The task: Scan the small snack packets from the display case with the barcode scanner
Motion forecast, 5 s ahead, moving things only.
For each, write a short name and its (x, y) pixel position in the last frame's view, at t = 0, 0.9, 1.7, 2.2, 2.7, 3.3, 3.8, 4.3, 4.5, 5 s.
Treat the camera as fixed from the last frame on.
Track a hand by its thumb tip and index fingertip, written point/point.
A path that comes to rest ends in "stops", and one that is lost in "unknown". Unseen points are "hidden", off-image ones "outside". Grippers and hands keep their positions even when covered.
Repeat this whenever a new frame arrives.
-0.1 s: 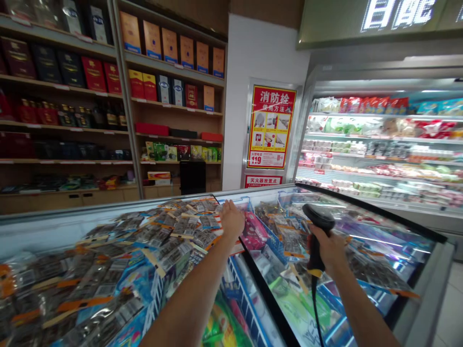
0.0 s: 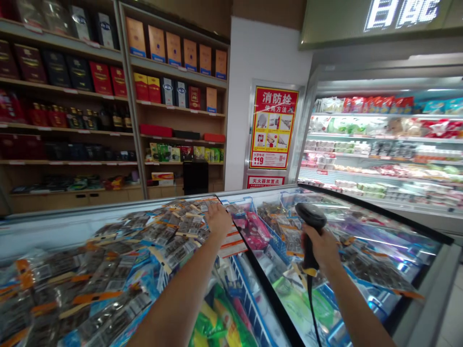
black and yellow barcode scanner: (310, 235) (283, 254) (282, 263) (286, 264) (285, 264) (287, 266) (295, 256) (329, 236) (341, 241) (331, 241)
small blue-edged snack packet: hidden (237, 209) (232, 203) (233, 204) (236, 205) (235, 205) (235, 205) (264, 215) (279, 220) hidden
left hand: (229, 214)/(224, 205) (235, 211)/(234, 207) (232, 207)/(228, 202) (231, 206)/(228, 202) (234, 206)/(231, 204) (234, 206)/(231, 203) (232, 203)/(231, 203) (269, 217)/(267, 213) (280, 222)/(277, 215) (266, 218)/(263, 209)
right hand: (301, 224)/(304, 234) (275, 235)/(273, 247) (273, 239)/(269, 248) (277, 239)/(274, 249) (275, 241)/(273, 251) (276, 241)/(274, 251) (285, 235)/(287, 247) (318, 222)/(323, 230) (330, 227)/(335, 236) (320, 228)/(324, 237)

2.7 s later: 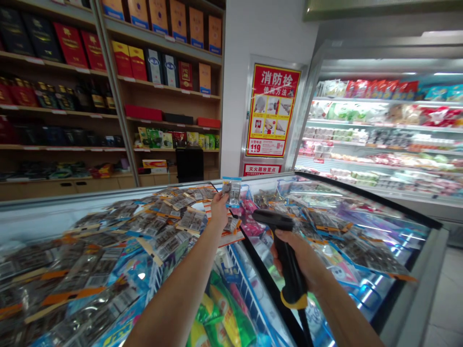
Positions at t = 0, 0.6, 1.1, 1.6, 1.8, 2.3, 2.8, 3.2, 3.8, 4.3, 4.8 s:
black and yellow barcode scanner: (286, 254) (287, 257) (296, 246) (330, 224) (342, 229) (332, 229) (300, 232) (291, 237) (283, 255) (295, 245) (335, 230)
small blue-edged snack packet: (232, 193) (231, 192) (230, 192) (262, 203) (277, 208) hidden hidden hidden hidden hidden hidden
small orange-edged snack packet: (231, 225) (231, 225) (231, 225) (231, 225) (231, 225) (231, 225) (236, 223) (237, 215) (233, 199) (233, 199) (266, 208)
left hand: (230, 194)/(227, 191) (230, 193)/(227, 191) (228, 191)/(226, 191) (267, 205)/(265, 200) (278, 210)/(274, 203) (263, 206)/(260, 197) (236, 220)/(237, 214) (238, 219)/(233, 205) (229, 199)/(224, 189) (229, 200)/(225, 189) (258, 206)/(253, 195)
right hand: (274, 231)/(272, 241) (276, 230)/(273, 241) (286, 224)/(287, 236) (319, 210)/(324, 218) (331, 215)/(335, 224) (320, 216)/(324, 225) (288, 218)/(292, 226) (281, 222)/(284, 231) (275, 229)/(271, 240) (286, 223)/(282, 232) (325, 215)/(328, 224)

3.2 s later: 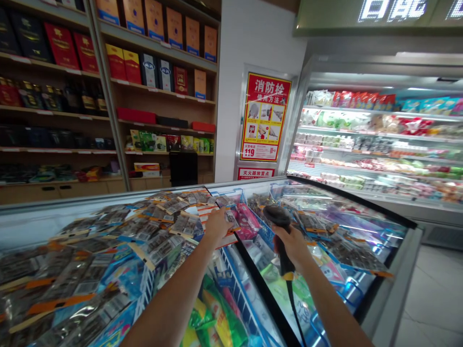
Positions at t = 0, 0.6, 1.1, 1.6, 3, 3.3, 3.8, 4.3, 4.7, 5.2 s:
black and yellow barcode scanner: (281, 239) (273, 256) (284, 247) (321, 232) (285, 236) (280, 241) (274, 257) (287, 248) (326, 236) (342, 245)
small orange-edged snack packet: (230, 219) (226, 203) (226, 203) (258, 211) hidden hidden hidden hidden hidden hidden
small tan-edged snack packet: (185, 226) (185, 226) (185, 226) (185, 226) hidden (227, 222) (225, 211) (226, 210) (257, 208) (282, 210)
left hand: (232, 223)/(226, 209) (223, 203)/(218, 193) (223, 204)/(219, 194) (251, 210)/(247, 199) (216, 224)/(216, 222) (228, 223)/(222, 217) (220, 208)/(221, 206) (222, 205)/(220, 202) (252, 207)/(249, 202) (282, 210)/(274, 201)
right hand: (272, 225)/(275, 234) (265, 231)/(262, 242) (276, 226)/(273, 234) (312, 217)/(316, 226) (275, 221)/(277, 230) (269, 227)/(273, 235) (265, 232)/(262, 240) (279, 227)/(277, 236) (316, 223)/(319, 233) (332, 230)/(336, 242)

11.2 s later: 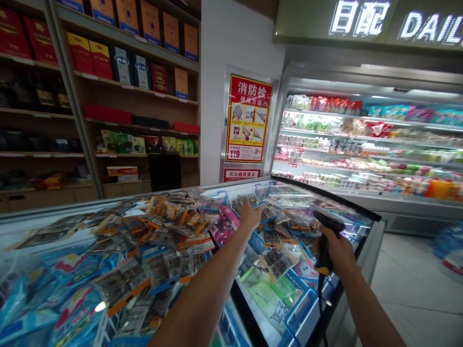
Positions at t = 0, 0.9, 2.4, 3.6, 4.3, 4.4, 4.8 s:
black and yellow barcode scanner: (326, 240) (265, 237) (259, 254) (329, 241) (302, 243) (293, 241) (279, 241)
small orange-edged snack packet: hidden (213, 221) (212, 212) (259, 210) hidden hidden hidden
small clear snack packet: hidden hidden (217, 230) (217, 230) (217, 230) (218, 227) (222, 214)
left hand: (256, 207)/(247, 200) (212, 219)/(211, 222) (207, 216)/(204, 212) (258, 210)/(256, 210) (241, 213)/(241, 209) (231, 217)/(230, 215) (229, 225)/(225, 220)
right hand: (316, 225)/(320, 234) (256, 224)/(259, 232) (253, 233)/(250, 239) (318, 225)/(321, 234) (295, 225)/(297, 235) (286, 225)/(288, 235) (273, 225)/(275, 236)

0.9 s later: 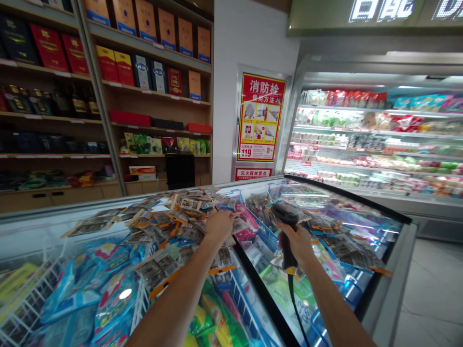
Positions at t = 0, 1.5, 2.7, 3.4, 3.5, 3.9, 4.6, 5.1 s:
black and yellow barcode scanner: (287, 235) (284, 251) (357, 242) (328, 243) (317, 240) (303, 240) (291, 263) (293, 267)
small orange-edged snack packet: (233, 218) (232, 209) (278, 208) hidden hidden hidden hidden hidden
small clear snack packet: hidden (238, 227) (238, 227) (238, 227) (238, 224) (242, 212) stops
left hand: (232, 216)/(231, 219) (227, 213)/(224, 209) (277, 208)/(275, 208) (260, 211)/(259, 207) (249, 215)/(248, 213) (247, 222)/(243, 217) (247, 206)/(247, 204) (246, 206)/(245, 205)
right hand: (278, 222)/(281, 230) (277, 230)/(273, 236) (345, 224)/(347, 234) (319, 224)/(321, 234) (310, 224)/(312, 234) (296, 223)/(298, 235) (279, 241)/(276, 250) (283, 243)/(280, 252)

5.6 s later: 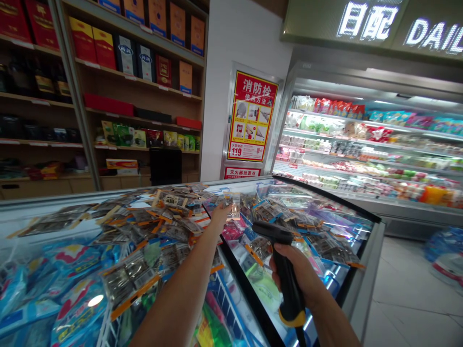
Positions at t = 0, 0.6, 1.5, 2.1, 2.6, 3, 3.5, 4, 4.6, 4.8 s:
black and yellow barcode scanner: (284, 271) (285, 273) (261, 240) (273, 265) (280, 270) (279, 271) (277, 271) stops
small clear snack packet: (232, 207) (231, 203) (222, 205) stops
left hand: (233, 205)/(233, 203) (233, 203)/(232, 202) (224, 202)/(222, 200) (223, 202)/(221, 200) unknown
right hand: (274, 243)/(272, 250) (275, 243)/(271, 253) (253, 222)/(256, 234) (261, 237)/(260, 249) (272, 243)/(270, 254) (270, 244)/(267, 255) (267, 242)/(266, 258) stops

